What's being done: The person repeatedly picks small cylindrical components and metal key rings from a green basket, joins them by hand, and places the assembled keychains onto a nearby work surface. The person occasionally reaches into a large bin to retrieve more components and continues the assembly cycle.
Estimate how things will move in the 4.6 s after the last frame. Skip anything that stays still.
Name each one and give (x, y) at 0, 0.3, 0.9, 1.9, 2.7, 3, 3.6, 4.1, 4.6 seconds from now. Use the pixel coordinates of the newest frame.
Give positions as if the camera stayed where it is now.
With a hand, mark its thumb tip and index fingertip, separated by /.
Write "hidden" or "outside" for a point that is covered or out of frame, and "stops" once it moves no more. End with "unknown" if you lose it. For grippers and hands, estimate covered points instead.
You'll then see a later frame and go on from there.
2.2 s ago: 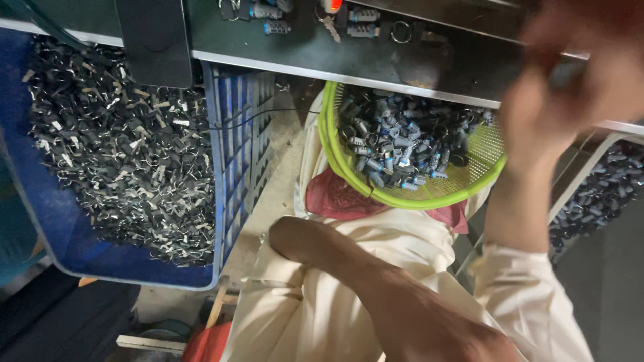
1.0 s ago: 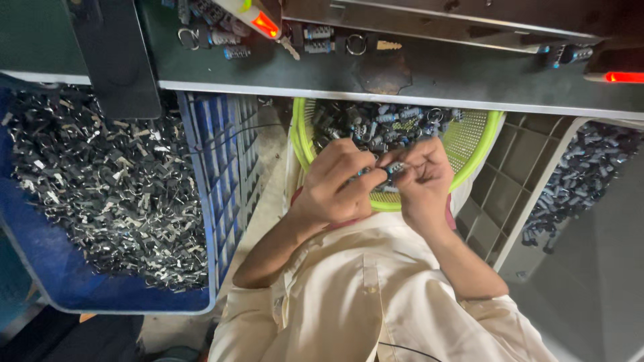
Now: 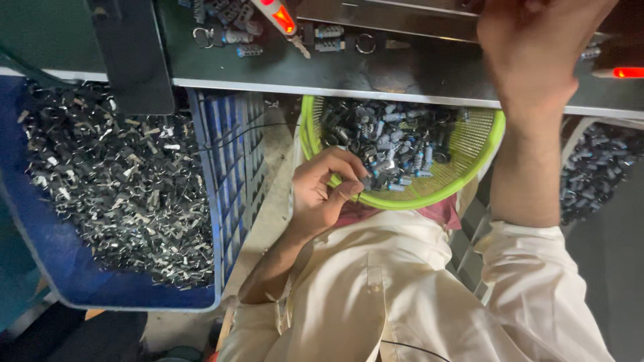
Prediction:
grey lock cylinder with blue cap: hidden hidden hidden hidden (394, 165) (413, 143) hidden hidden hidden
black-headed key with ring: hidden hidden hidden hidden (367, 164) (360, 185) hidden hidden hidden
left hand: (359, 186)/(352, 182) (363, 173)/(351, 161) (354, 200)/(350, 179) (361, 133)/(368, 119) (380, 172)/(376, 160) (375, 184)/(373, 177) (320, 181)/(341, 181) (363, 172)/(354, 157) (359, 178)/(370, 169)
right hand: (522, 11)/(528, 2) (382, 172)/(388, 151) (392, 159)/(416, 151) (509, 31)/(500, 18) (403, 162)/(422, 159) (412, 140)/(427, 137) unknown

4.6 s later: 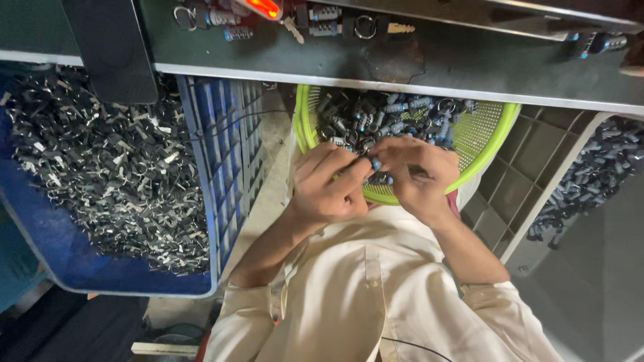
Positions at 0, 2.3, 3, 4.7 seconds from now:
left hand: (356, 171)/(366, 162) (387, 139)/(380, 129) (372, 171)/(371, 146) (348, 176)/(355, 177)
right hand: (391, 150)/(392, 157) (502, 23)/(498, 30) (404, 165)/(386, 155) (539, 10)/outside

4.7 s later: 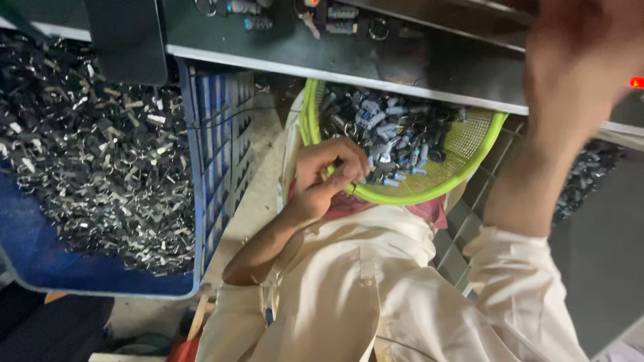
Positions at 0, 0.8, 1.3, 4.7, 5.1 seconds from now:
grey lock cylinder with blue cap: hidden (386, 172) (495, 107) hidden hidden
grey lock cylinder with blue cap: hidden hidden hidden (443, 193) (439, 206)
left hand: (352, 171)/(356, 174) (365, 169)/(376, 159) (241, 218)/(302, 209) unknown
right hand: (536, 27)/outside (389, 165)/(405, 149) (486, 119)/(504, 90) (451, 183)/(452, 177) (441, 199)/(422, 205)

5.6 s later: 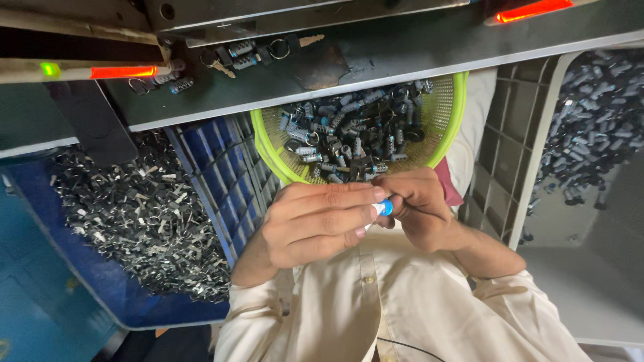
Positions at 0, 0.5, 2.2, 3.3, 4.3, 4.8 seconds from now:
grey lock cylinder with blue cap: hidden hidden hidden (361, 159) outside hidden
left hand: (366, 230)/(356, 224) (374, 235)/(365, 233) outside (351, 173)/(342, 151) (321, 155)/(316, 151) (314, 181)/(332, 152)
right hand: (383, 204)/(380, 215) (388, 211)/(392, 225) unknown

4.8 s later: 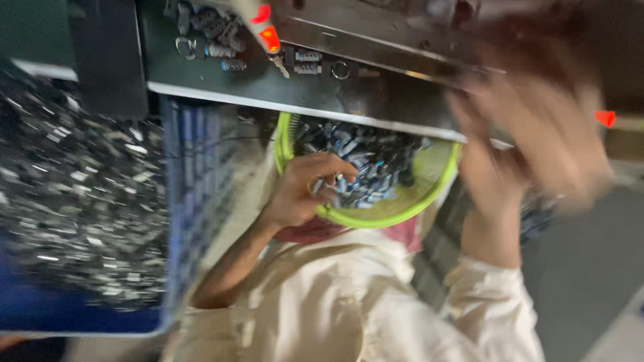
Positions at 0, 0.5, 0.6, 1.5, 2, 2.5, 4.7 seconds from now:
grey lock cylinder with blue cap: hidden hidden hidden hidden (436, 214) (383, 169) hidden
left hand: (336, 201)/(349, 179) (368, 176)/(359, 167) (368, 175)/(359, 168) (381, 187)/(378, 176) (413, 212)/(426, 194) (374, 156)/(380, 155) outside
right hand: (505, 104)/(507, 102) outside outside unknown

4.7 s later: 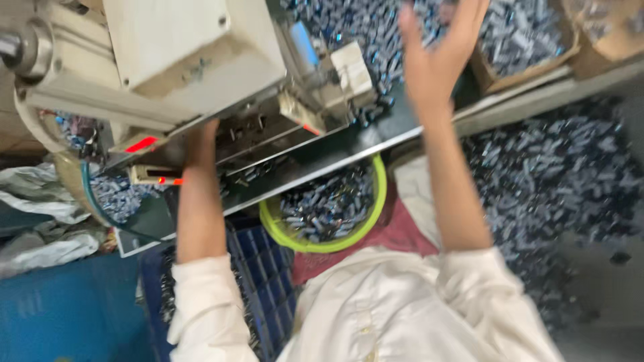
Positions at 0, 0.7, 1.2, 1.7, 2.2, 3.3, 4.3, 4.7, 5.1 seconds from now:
left hand: (232, 73)/(215, 87) outside outside outside outside outside (321, 235)/(314, 223) (329, 242)/(321, 224) (347, 215)/(335, 204)

